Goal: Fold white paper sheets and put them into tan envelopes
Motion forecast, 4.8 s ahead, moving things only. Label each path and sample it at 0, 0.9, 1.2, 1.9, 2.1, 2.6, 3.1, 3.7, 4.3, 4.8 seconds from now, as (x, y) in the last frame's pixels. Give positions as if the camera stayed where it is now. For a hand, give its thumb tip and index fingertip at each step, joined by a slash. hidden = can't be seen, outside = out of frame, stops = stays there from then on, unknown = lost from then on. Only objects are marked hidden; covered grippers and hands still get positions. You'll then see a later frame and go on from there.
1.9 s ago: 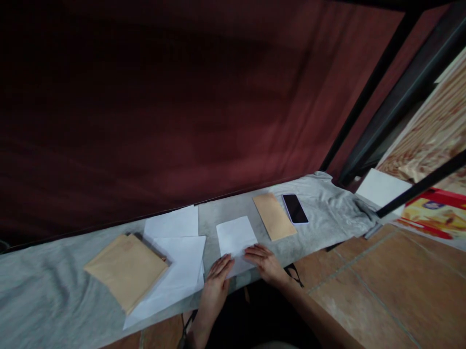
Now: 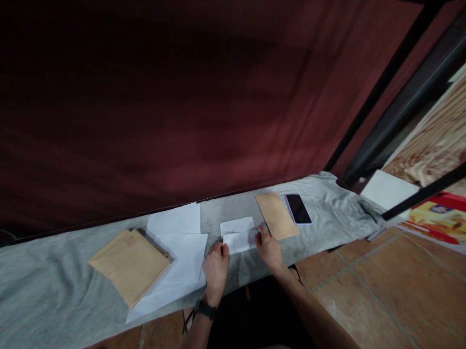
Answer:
white paper sheet: (239, 236) (237, 232) (238, 233) (239, 232) (238, 236) (241, 244) (241, 245) (242, 248) (241, 247) (240, 238)
left hand: (224, 246)/(224, 249) (224, 238)/(223, 239) (223, 236)/(222, 237) (223, 239)/(225, 240) (227, 252)/(229, 249) (225, 275)/(240, 262) (231, 279)/(241, 261) (230, 279)/(242, 257) (237, 279)/(246, 261) (226, 256)/(229, 259)
right hand: (258, 236)/(257, 229) (253, 239)/(247, 232) (252, 238)/(247, 232) (255, 237)/(258, 222) (256, 242)/(254, 232) (265, 259)/(252, 259) (231, 246)/(227, 235) (250, 234)/(249, 223) (254, 279)/(245, 261) (263, 249)/(257, 250)

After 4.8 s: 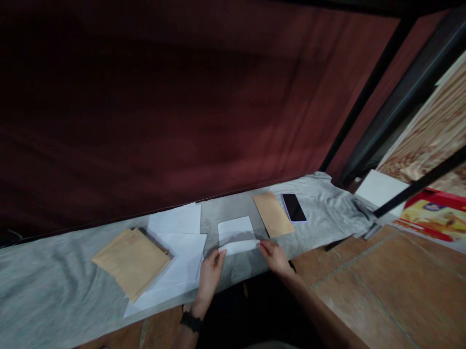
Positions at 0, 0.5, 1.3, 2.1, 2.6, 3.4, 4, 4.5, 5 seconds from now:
left hand: (224, 252)/(227, 255) (223, 237)/(223, 238) (223, 229)/(219, 228) (236, 240)/(234, 228) (236, 242)/(229, 229) (240, 240)/(235, 227) (235, 239)/(230, 225) stops
right hand: (259, 246)/(254, 247) (253, 233)/(252, 232) (251, 227)/(251, 222) (244, 238)/(243, 226) (246, 237)/(243, 226) (249, 241)/(246, 229) (246, 239)/(244, 228) (240, 234)/(239, 222) (249, 235)/(249, 222)

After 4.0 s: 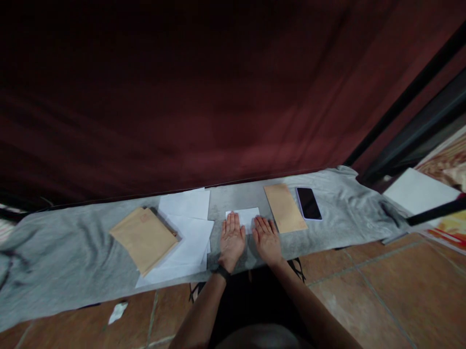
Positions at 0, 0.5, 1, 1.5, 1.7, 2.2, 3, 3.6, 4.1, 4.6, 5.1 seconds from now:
left hand: (241, 229)/(237, 215) (241, 229)/(237, 215) (244, 229)/(240, 215) (242, 228)/(236, 215) (238, 230)/(231, 218) (259, 231)/(259, 219) (232, 238)/(237, 228) (231, 229)/(232, 216) (235, 232)/(238, 230) unknown
right hand: (254, 231)/(253, 219) (248, 225)/(247, 213) (257, 227)/(258, 214) (252, 237)/(256, 223) (255, 238)/(260, 223) (256, 239)/(258, 225) (255, 235)/(255, 225) (256, 227)/(249, 223) (256, 235)/(249, 237) (251, 241)/(249, 228) (252, 240)/(249, 228)

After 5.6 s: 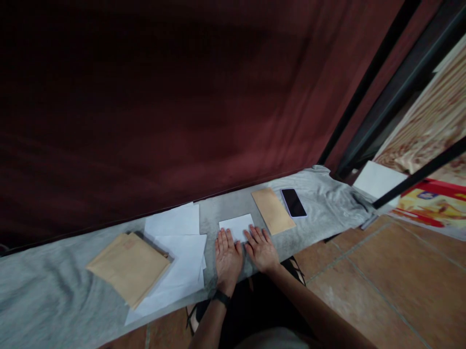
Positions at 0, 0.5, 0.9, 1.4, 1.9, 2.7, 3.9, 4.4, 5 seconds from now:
left hand: (237, 245)/(228, 231) (237, 245)/(228, 231) (235, 246)/(229, 231) (247, 236)/(244, 223) (232, 237)/(223, 225) (234, 238)/(226, 226) (234, 239)/(227, 226) (234, 238)/(225, 226) (217, 241)/(213, 228)
right hand: (246, 246)/(244, 233) (246, 246)/(244, 233) (240, 236)/(237, 227) (248, 234)/(244, 221) (248, 232)/(249, 218) (249, 245)/(251, 229) (242, 229)/(240, 219) (243, 222)/(239, 217) (252, 238)/(243, 237)

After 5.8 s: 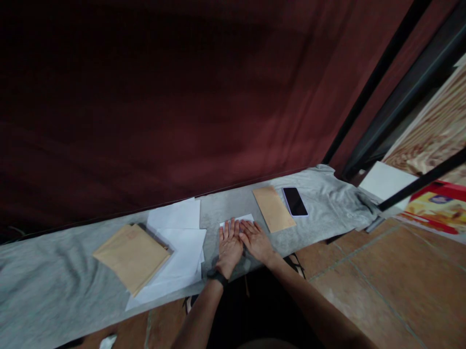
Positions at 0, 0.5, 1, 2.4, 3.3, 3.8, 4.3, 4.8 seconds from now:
left hand: (238, 237)/(239, 223) (229, 238)/(224, 224) (242, 251)/(236, 235) (243, 261)/(232, 241) (253, 242)/(247, 226) (235, 240)/(228, 226) (234, 240)/(229, 226) (244, 233)/(241, 221)
right hand: (243, 235)/(239, 226) (246, 229)/(248, 217) (246, 230)/(248, 217) (252, 253)/(251, 236) (254, 252)/(253, 236) (253, 249)/(254, 234) (240, 235)/(238, 224) (245, 235)/(241, 221)

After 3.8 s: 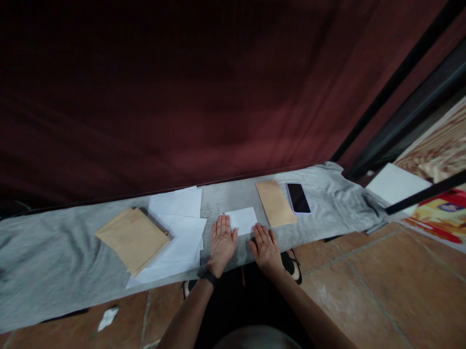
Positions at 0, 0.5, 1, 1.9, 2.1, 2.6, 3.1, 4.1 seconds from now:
left hand: (234, 231)/(228, 217) (233, 232)/(229, 217) (244, 225)/(242, 213) (233, 228)/(225, 216) (233, 228)/(225, 215) (246, 243)/(243, 227) (233, 245)/(228, 229) (237, 230)/(234, 216)
right hand: (252, 242)/(253, 227) (240, 227)/(238, 216) (244, 227)/(241, 213) (248, 234)/(254, 220) (250, 237)/(256, 223) (251, 235)/(251, 223) (252, 239)/(253, 224) (245, 228)/(242, 218)

